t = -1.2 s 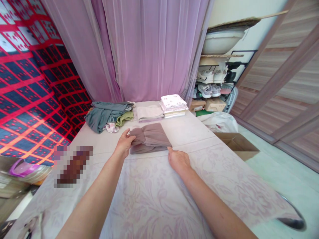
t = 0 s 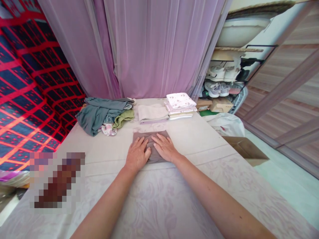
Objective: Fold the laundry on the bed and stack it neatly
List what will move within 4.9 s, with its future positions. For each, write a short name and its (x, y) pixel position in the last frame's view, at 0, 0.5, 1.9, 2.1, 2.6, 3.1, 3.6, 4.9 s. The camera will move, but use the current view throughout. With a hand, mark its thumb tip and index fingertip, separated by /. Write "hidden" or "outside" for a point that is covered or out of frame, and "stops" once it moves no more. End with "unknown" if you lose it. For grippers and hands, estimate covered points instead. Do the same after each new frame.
left hand: (150, 149)/(149, 141) (147, 149)/(148, 140) (133, 154)/(127, 147) (150, 166)/(151, 158) (153, 172)/(156, 158) (149, 144)/(148, 135) (150, 146)/(148, 137) (141, 142)/(136, 148)
right hand: (155, 144)/(152, 138) (155, 140)/(153, 134) (156, 156)/(152, 148) (161, 144)/(156, 140) (153, 153)/(148, 148) (153, 160)/(150, 151) (154, 140)/(151, 134) (180, 147)/(177, 144)

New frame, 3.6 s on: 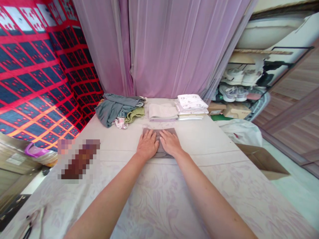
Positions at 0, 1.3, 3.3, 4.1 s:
brown folded pants: (159, 143) (163, 143) (163, 107) (165, 107)
left hand: (158, 141)/(156, 133) (150, 136)/(145, 141) (156, 102)/(151, 96) (174, 110)/(170, 107)
right hand: (162, 136)/(160, 130) (187, 146)/(184, 143) (187, 142)/(182, 141) (187, 142)/(181, 142)

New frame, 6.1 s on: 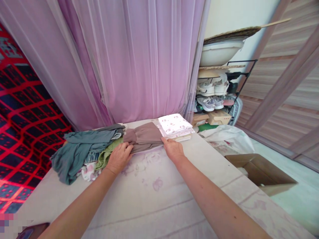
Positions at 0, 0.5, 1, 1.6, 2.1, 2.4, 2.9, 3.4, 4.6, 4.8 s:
left hand: (131, 153)/(132, 148) (129, 154)/(130, 153) (144, 138)/(143, 132) (142, 140)/(141, 131) (134, 201)/(131, 185) (125, 228)/(125, 208) outside/(121, 220) (114, 216)/(116, 218) (112, 206)/(114, 210) (111, 207)/(113, 210)
right hand: (165, 144)/(162, 138) (167, 145)/(163, 142) (146, 141)/(147, 132) (166, 173)/(162, 167) (182, 199)/(175, 192) (190, 211)/(184, 199) (191, 211)/(185, 199) (177, 192)/(171, 184) (174, 168)/(171, 162) (177, 166)/(176, 162)

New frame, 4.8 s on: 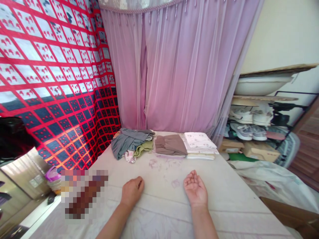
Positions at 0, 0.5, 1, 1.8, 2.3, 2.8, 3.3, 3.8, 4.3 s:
teal-blue garment: (128, 142) (128, 142) (133, 138) (133, 150) (125, 155) stops
dark grey pants with lace cuffs: (146, 131) (146, 131) (146, 131) (146, 131) (141, 136) (141, 138) (141, 141) (147, 174) (162, 173)
left hand: (142, 182)/(142, 186) (138, 168)/(139, 170) (134, 145)/(132, 132) (134, 159)/(134, 154) (133, 135)/(129, 133) unknown
right hand: (196, 175)/(195, 172) (199, 171)/(196, 168) (196, 170)/(194, 167) (193, 170)/(192, 167) (193, 170)/(191, 167) (192, 169)/(191, 166) (193, 169)/(191, 166) (167, 186)/(165, 172) (210, 179)/(208, 171)

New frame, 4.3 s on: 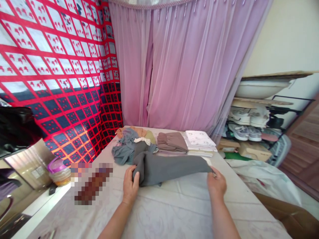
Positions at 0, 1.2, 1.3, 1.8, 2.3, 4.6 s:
teal-blue garment: (127, 147) (127, 147) (127, 147) (135, 143) (133, 137) (131, 135)
dark grey pants with lace cuffs: (162, 168) (177, 183) (176, 184) (180, 189) (181, 189) (165, 177)
left hand: (138, 172)/(137, 168) (171, 172)/(174, 173) (169, 170)/(172, 171) (137, 148)/(139, 141) (145, 144)/(142, 138) (135, 155)/(134, 150)
right hand: (208, 173)/(206, 166) (182, 181)/(181, 177) (183, 181)/(181, 178) (196, 185)/(192, 180) (196, 184)/(193, 179) (214, 175)/(218, 169)

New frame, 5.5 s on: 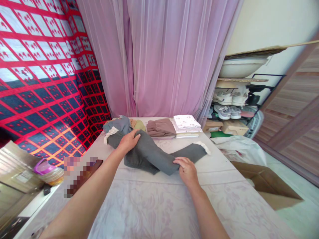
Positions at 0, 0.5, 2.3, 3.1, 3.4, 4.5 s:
dark grey pants with lace cuffs: (154, 155) (154, 158) (152, 142) (157, 161) (156, 162) (160, 159)
left hand: (142, 136)/(141, 132) (129, 163)/(127, 160) (118, 150)/(123, 148) (126, 167)/(124, 164) (126, 153)/(121, 157) (156, 175)/(156, 162)
right hand: (183, 169)/(173, 163) (180, 166)/(174, 164) (193, 126)/(189, 126) (205, 162)/(205, 159) (203, 157)/(204, 161) (194, 149)/(201, 149)

